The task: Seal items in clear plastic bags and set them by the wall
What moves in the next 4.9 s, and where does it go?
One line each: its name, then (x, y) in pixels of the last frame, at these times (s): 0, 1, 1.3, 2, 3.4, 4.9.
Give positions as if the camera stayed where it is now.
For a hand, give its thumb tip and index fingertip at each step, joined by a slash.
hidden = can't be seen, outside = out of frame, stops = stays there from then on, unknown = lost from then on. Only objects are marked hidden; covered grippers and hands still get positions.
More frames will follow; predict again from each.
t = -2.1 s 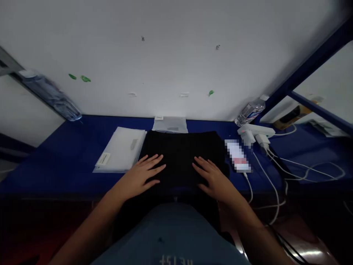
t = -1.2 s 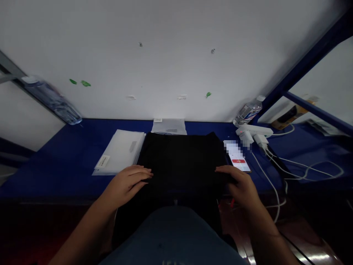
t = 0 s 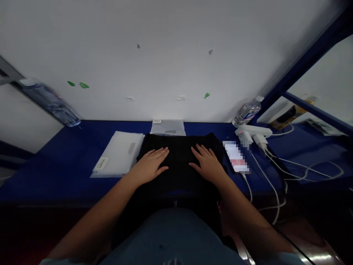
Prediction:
small black fabric piece: hidden (216, 146) (216, 147) (186, 141) (190, 144) (178, 137)
left hand: (168, 166)/(171, 152) (157, 164)/(162, 152) (158, 163)/(162, 152) (157, 163)/(163, 153) (160, 164)/(164, 152) (160, 166)/(164, 152)
right hand: (191, 162)/(192, 149) (221, 157)/(216, 147) (220, 154)/(221, 144) (187, 154)/(181, 145) (190, 155)/(190, 146) (178, 145)/(173, 140)

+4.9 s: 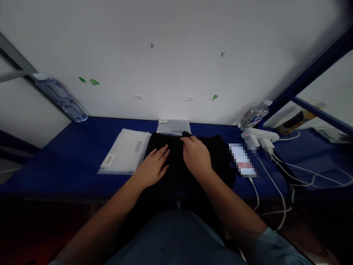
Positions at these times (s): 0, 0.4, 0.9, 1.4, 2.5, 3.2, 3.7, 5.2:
clear plastic bag with white label: (174, 127) (174, 127) (174, 127) (174, 127) (174, 127) (175, 126) (176, 126) (174, 140)
small black fabric piece: (186, 137) (167, 150) (187, 147) (188, 147) hidden hidden hidden (195, 150)
left hand: (166, 165)/(171, 151) (165, 165)/(167, 151) (165, 162)/(167, 151) (165, 162)/(171, 153) (165, 146)/(167, 140) (165, 131)/(163, 134) (166, 131)/(165, 134) (171, 150)/(169, 150)
right hand: (186, 145)/(181, 139) (168, 152)/(162, 145) (184, 151)/(188, 141) (185, 149)/(186, 145) (202, 152)/(200, 142) (198, 163)/(190, 152) stops

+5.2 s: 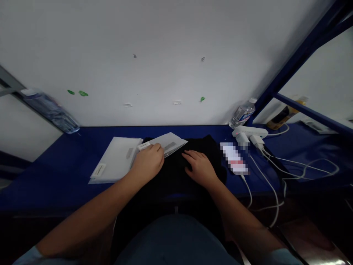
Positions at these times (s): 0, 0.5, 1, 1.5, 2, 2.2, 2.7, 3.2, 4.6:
small black fabric piece: (186, 152) (190, 151) (183, 153) (185, 146) (175, 153) (174, 153) (187, 147) (175, 150) (174, 149)
left hand: (162, 154)/(161, 154) (160, 159)/(165, 148) (169, 165)/(173, 150) (170, 161)/(173, 149) (167, 156)/(168, 147) (165, 155)/(166, 147) (166, 155)/(169, 148) (167, 151)/(170, 147) (171, 151)/(174, 143)
right hand: (188, 166)/(182, 154) (197, 158)/(193, 147) (190, 171)/(179, 155) (189, 158)/(188, 140) (180, 170)/(175, 152) (179, 171)/(173, 155) (191, 153)/(189, 145) (177, 165)/(175, 148) (184, 159)/(180, 152)

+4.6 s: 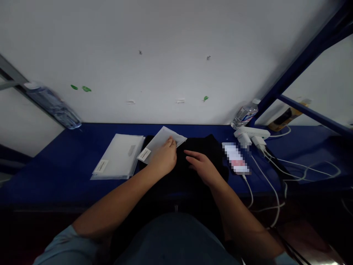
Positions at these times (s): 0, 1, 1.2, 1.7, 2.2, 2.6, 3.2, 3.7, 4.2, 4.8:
clear plastic bag with white label: (162, 143) (168, 146) (168, 150) (168, 150) (167, 150) (166, 149) stops
small black fabric piece: (176, 147) (175, 149) (173, 151) (171, 152) stops
left hand: (174, 150)/(176, 141) (183, 161)/(180, 145) (170, 180)/(175, 153) (164, 170)/(174, 162) (164, 171)/(173, 167) (161, 166)/(171, 160) (162, 167)/(172, 160) (163, 168)/(172, 163) (162, 168)/(169, 164) (159, 165)/(166, 165)
right hand: (187, 157)/(183, 151) (186, 148)/(178, 146) (193, 151)/(184, 150) (176, 163)/(170, 157) (172, 172)/(170, 172) (172, 166)/(170, 166) (175, 171)/(168, 168) (176, 170)/(170, 168) (166, 169)/(165, 170) (179, 158)/(180, 159)

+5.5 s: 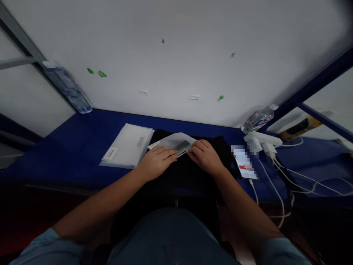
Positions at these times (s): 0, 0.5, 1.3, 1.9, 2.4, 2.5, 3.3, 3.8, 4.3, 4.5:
left hand: (175, 160)/(181, 156) (173, 150)/(176, 145) (178, 154)/(179, 154) (179, 153)/(179, 155) (180, 153)/(179, 155) (179, 152)/(180, 154) (179, 154)/(178, 155) (179, 154)/(178, 155) (181, 154)/(180, 153) (180, 154)/(178, 156)

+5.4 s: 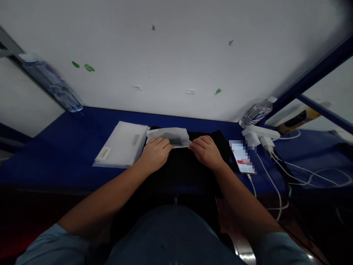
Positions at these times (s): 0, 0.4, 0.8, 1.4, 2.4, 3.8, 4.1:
clear plastic bag with white label: (170, 138) (171, 138) (174, 126) (176, 118) stops
small black fabric piece: (174, 139) (175, 141) (177, 128) (179, 121) stops
left hand: (170, 146)/(170, 150) (172, 148)/(176, 142) (165, 128)/(174, 121) (170, 121)/(177, 117) (172, 154)/(170, 141) (158, 168)/(165, 164) (151, 164)/(159, 162)
right hand: (190, 147)/(189, 148) (194, 151)/(192, 144) (197, 159)/(196, 146) (197, 158)/(197, 146) unknown

